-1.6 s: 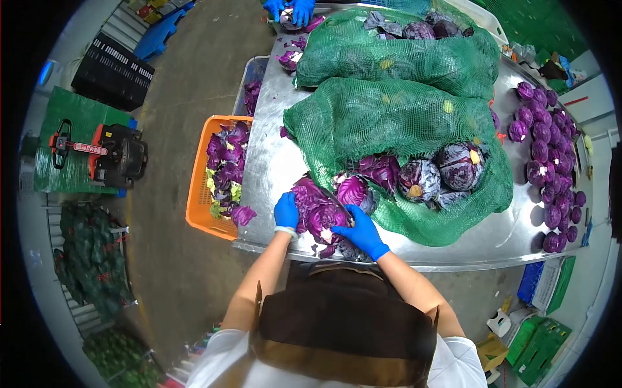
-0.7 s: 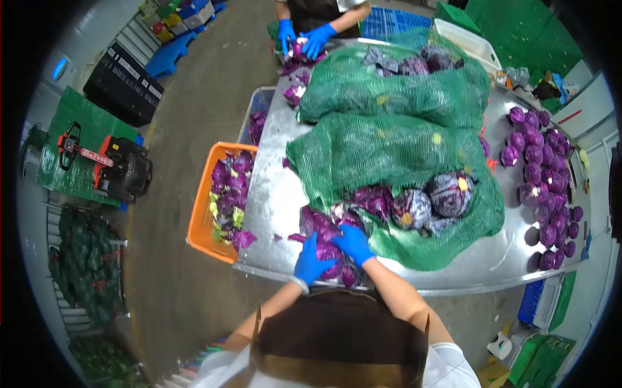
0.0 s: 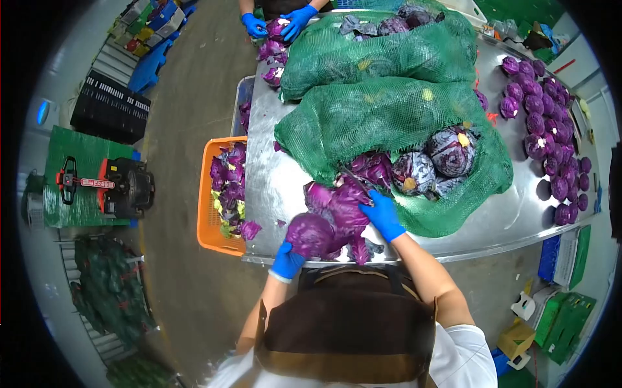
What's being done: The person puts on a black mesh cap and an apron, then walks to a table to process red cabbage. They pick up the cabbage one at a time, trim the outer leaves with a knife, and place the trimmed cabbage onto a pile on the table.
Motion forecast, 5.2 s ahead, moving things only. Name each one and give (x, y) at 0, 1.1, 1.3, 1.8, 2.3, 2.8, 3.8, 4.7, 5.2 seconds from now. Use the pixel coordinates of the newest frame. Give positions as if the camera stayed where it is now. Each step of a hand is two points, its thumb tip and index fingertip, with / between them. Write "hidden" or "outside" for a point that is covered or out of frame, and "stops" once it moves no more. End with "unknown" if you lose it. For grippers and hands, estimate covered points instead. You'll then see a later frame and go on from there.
red cabbage: (310, 235) (303, 206) (307, 206) (300, 207) (466, 233) (520, 211) (547, 170) stops
red cabbage: (413, 173) (413, 173) (413, 173) (413, 173) (413, 173) (413, 173) (385, 207) (317, 231) (322, 226)
curved knife with a wooden handle: (363, 188) (342, 186) (345, 189) (348, 198) (455, 263) (498, 222) (412, 203) (336, 175) (343, 230)
bunch of loose purple cabbage leaves: (342, 213) (342, 213) (342, 213) (342, 213) (334, 209) (243, 170) (229, 175) stops
left hand: (293, 243)/(300, 221) (270, 204)/(295, 189) (281, 200)/(297, 190) (277, 201)/(308, 194) (351, 249)/(354, 230) (261, 188)/(254, 177) (384, 229)/(376, 192) (324, 242)/(304, 211) (333, 239)/(306, 209)
right hand: (355, 208)/(359, 193) (328, 226)/(330, 185) (327, 225)/(335, 193) (347, 223)/(352, 188) (477, 242)/(469, 228) (506, 209)/(506, 202) (404, 219)/(406, 197) (345, 190)/(340, 178) (348, 242)/(346, 233)

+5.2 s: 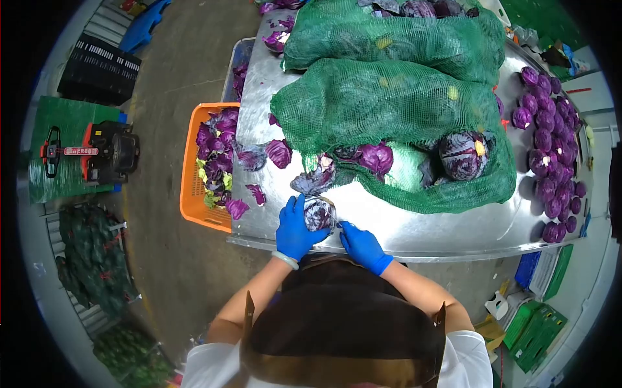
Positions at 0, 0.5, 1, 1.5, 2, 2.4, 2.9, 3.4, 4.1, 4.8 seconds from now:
red cabbage: (316, 215) (315, 210) (321, 207) (299, 230) (313, 220) (316, 219) (308, 221) (319, 217) (299, 216) (309, 221)
curved knife with a wooden handle: (338, 222) (343, 217) (348, 213) (352, 209) (332, 198) (315, 188) (323, 204) (322, 204) (320, 203) (314, 184)
left hand: (328, 232)/(301, 197) (328, 225)/(302, 191) (334, 222)/(307, 188) (305, 239)/(280, 209) (318, 223)/(302, 194) (318, 228)/(302, 199) (310, 224)/(288, 206) (328, 223)/(297, 202) (306, 229)/(277, 206) (320, 240)/(294, 207)
right hand: (343, 236)/(342, 225) (340, 220)/(341, 215) (343, 215)/(344, 212) (355, 225)/(357, 222) (327, 215)/(321, 200) (328, 192)/(330, 182) (332, 217)/(328, 202) (338, 205)/(336, 192) (327, 214)/(323, 199) (316, 193)/(318, 181)

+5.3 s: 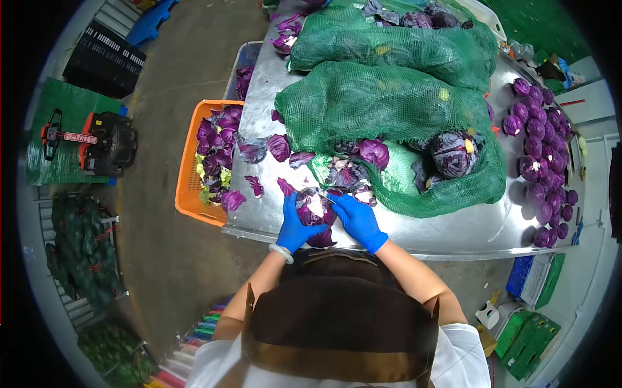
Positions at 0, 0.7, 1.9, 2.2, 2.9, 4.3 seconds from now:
red cabbage: (314, 210) (326, 203) (317, 222) (318, 220) (317, 223) (298, 200)
curved knife with a wooden handle: hidden hidden (323, 196) (324, 197) (328, 204) (357, 189)
left hand: (325, 228)/(293, 193) (334, 223)/(306, 186) (290, 211)/(294, 194) (317, 226)/(305, 198) (291, 198)/(278, 183) (268, 189)/(281, 179)
right hand: (334, 209)/(330, 195) (340, 184)/(339, 172) (322, 221)/(326, 200) (321, 220)/(326, 199) (326, 223)/(327, 204) (353, 192)/(359, 177)

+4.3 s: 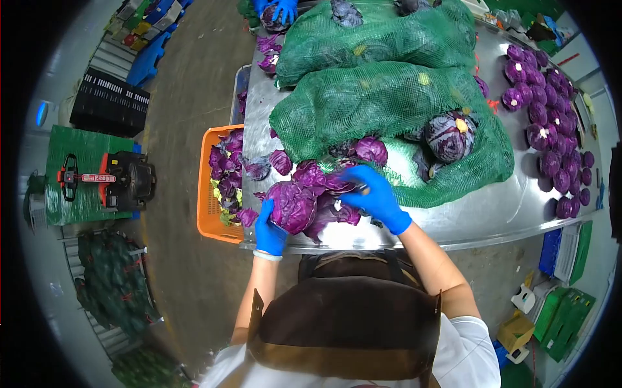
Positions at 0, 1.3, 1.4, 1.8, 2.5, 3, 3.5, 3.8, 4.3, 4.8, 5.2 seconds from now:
red cabbage: (291, 207) (277, 197) (278, 193) (290, 180) (289, 201) (445, 226) (520, 213) (530, 167) stops
red cabbage: (450, 136) (450, 136) (450, 136) (450, 136) (450, 136) (450, 136) (450, 136) (449, 136) (427, 151) (313, 214) (315, 201)
curved knife with a wooden handle: (350, 189) (347, 162) (340, 179) (335, 186) (325, 198) (436, 258) (513, 229) (486, 126) (456, 140) (344, 201) (343, 202)
bunch of loose purple cabbage leaves: (326, 192) (326, 192) (326, 192) (326, 192) (326, 192) (337, 170) (262, 165) (240, 150) (228, 164) stops
left hand: (269, 202)/(282, 191) (254, 197)/(274, 184) (254, 194)/(273, 181) (270, 192)/(285, 177) (274, 198)/(293, 185) (373, 229)/(380, 203) (293, 206)/(289, 189) (244, 172)/(241, 157) (416, 158)/(410, 139) (312, 220)/(295, 194) (326, 219)/(295, 182)
right hand: (346, 192)/(350, 177) (340, 196)/(346, 172) (330, 198)/(339, 165) (304, 203)/(313, 164) (312, 216)/(311, 170) (463, 233)/(449, 221) (518, 213)/(516, 206) (479, 140)/(479, 121) (446, 159)/(455, 145) (344, 219)/(341, 213) (351, 218)/(349, 206)

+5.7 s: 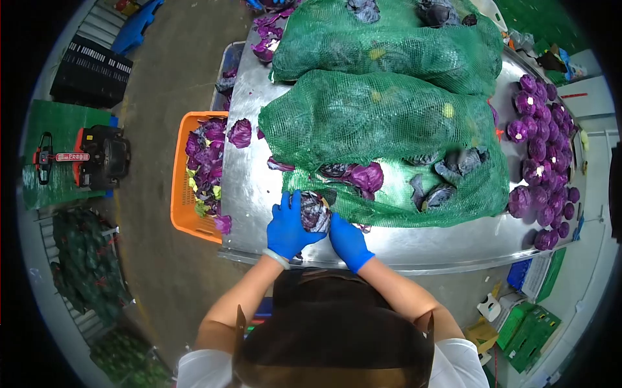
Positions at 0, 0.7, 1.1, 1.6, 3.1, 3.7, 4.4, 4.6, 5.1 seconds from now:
red cabbage: (309, 213) (303, 216) (286, 230) (301, 223) (298, 237) (299, 227) (320, 222) (309, 228) (319, 232)
curved knife with a wooden handle: (330, 211) (329, 215) (340, 227) hidden (316, 224) (337, 181) (327, 192) (324, 195) (336, 221)
left hand: (324, 234)/(295, 192) (311, 238)/(292, 192) (294, 242)/(261, 217) (305, 241)/(281, 206) (298, 249)/(277, 214) (292, 240)/(278, 224) (329, 249)/(303, 211) (319, 254)/(288, 223) (326, 252)/(309, 210)
right hand: (334, 227)/(333, 221) (341, 228)/(342, 223) (341, 234)/(346, 228) (316, 207)/(314, 195) (322, 233)/(322, 222) (332, 194)/(339, 182) (338, 203)/(338, 191) (332, 202)/(336, 189) (345, 237)/(344, 226)

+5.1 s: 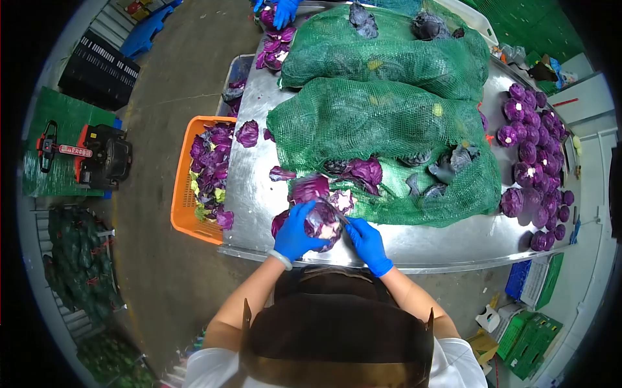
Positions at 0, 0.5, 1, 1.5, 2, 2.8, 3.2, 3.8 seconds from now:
red cabbage: (320, 225) (323, 219) (319, 234) (313, 234) (314, 237) (313, 240) (305, 239) (297, 232)
curved knife with a wooden handle: (337, 212) (340, 211) (342, 210) (345, 208) (336, 211) (330, 218) (338, 211) (368, 202)
left hand: (327, 243)/(312, 202) (338, 225)/(308, 194) (329, 245)/(303, 213) (312, 240)/(293, 213) (291, 224)/(293, 212) (292, 235)/(292, 213) (279, 216)/(272, 200) (303, 238)/(281, 207)
right hand: (346, 227)/(345, 217) (338, 209)/(337, 196) (344, 198)/(346, 192) (333, 225)/(347, 207) (332, 239)/(337, 220) (326, 240)/(334, 222) (336, 238)/(338, 223) (358, 219)/(365, 209)

